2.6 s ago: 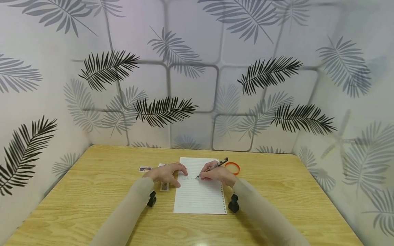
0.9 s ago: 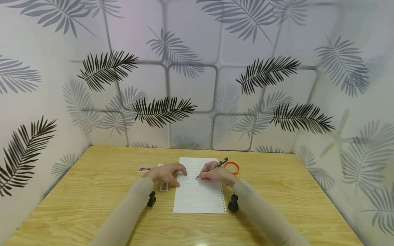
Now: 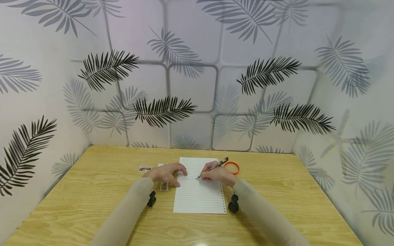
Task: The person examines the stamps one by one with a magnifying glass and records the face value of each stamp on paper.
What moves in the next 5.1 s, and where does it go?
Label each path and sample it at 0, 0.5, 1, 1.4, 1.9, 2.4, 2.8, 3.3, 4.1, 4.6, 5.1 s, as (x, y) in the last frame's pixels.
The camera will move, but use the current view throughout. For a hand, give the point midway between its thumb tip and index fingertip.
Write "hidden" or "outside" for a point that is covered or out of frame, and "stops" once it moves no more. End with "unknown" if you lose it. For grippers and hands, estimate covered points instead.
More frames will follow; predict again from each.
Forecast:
black and clear pen: (213, 167) (214, 166) (216, 165) (219, 166) (215, 181) (221, 183) (228, 181) (237, 180) (250, 184) stops
right hand: (202, 172) (202, 171) (203, 169) (203, 166) (211, 166) (213, 165) (220, 164) (228, 163) (239, 168) (241, 169) (240, 171)

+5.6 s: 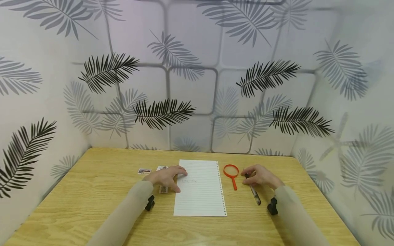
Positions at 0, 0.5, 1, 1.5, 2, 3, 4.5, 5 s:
orange magnifying glass: (232, 176) (232, 176) (232, 176) (231, 176) (231, 176) (222, 175) (179, 184) (171, 183)
left hand: (186, 178) (187, 174) (183, 170) (176, 168) (171, 167) (157, 174) (153, 179) (154, 179)
right hand: (239, 174) (239, 171) (230, 177) (228, 179) (231, 177) (225, 174) (189, 182) (182, 181)

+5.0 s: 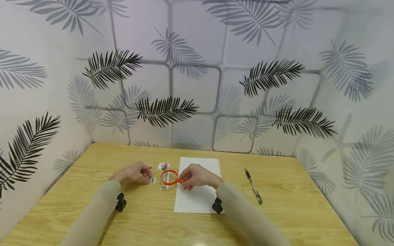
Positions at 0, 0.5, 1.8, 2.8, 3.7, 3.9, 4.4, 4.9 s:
orange magnifying glass: (175, 180) (170, 179) (163, 181) (162, 181) (161, 182) (162, 182) (165, 179) (177, 175)
right hand: (183, 179) (178, 178) (172, 179) (171, 179) (171, 180) (171, 180) (174, 179) (184, 176)

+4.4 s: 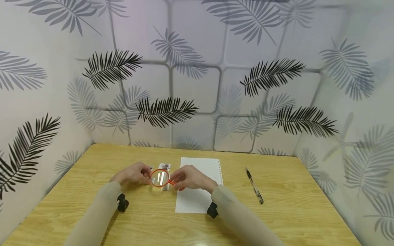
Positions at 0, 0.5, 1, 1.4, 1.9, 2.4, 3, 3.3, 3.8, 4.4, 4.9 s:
orange magnifying glass: (166, 180) (179, 175) (197, 171) (209, 170) (224, 172) (235, 173) (240, 177) (241, 177) (241, 177) stops
left hand: (156, 176) (157, 172) (167, 167) (176, 166) (185, 167) (192, 169) (193, 170) (193, 170) (192, 175) stops
right hand: (175, 180) (185, 176) (197, 172) (204, 172) (218, 172) (226, 174) (231, 177) (232, 177) (233, 178) (239, 173) (244, 175)

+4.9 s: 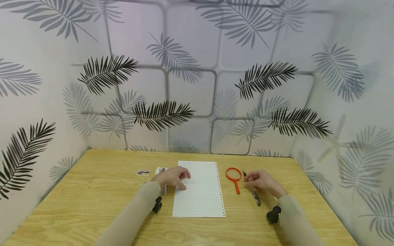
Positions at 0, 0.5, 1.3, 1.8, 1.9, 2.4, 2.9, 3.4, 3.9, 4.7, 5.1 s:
black and clear pen: (252, 189) (251, 189) (251, 185) (239, 178) (238, 179) (222, 179) (215, 179) (214, 172) (213, 167) (213, 169) (212, 171)
right hand: (242, 177) (240, 177) (242, 172) (235, 164) (233, 164) (222, 167) (218, 167) (213, 168) (207, 169) (203, 169) (204, 173)

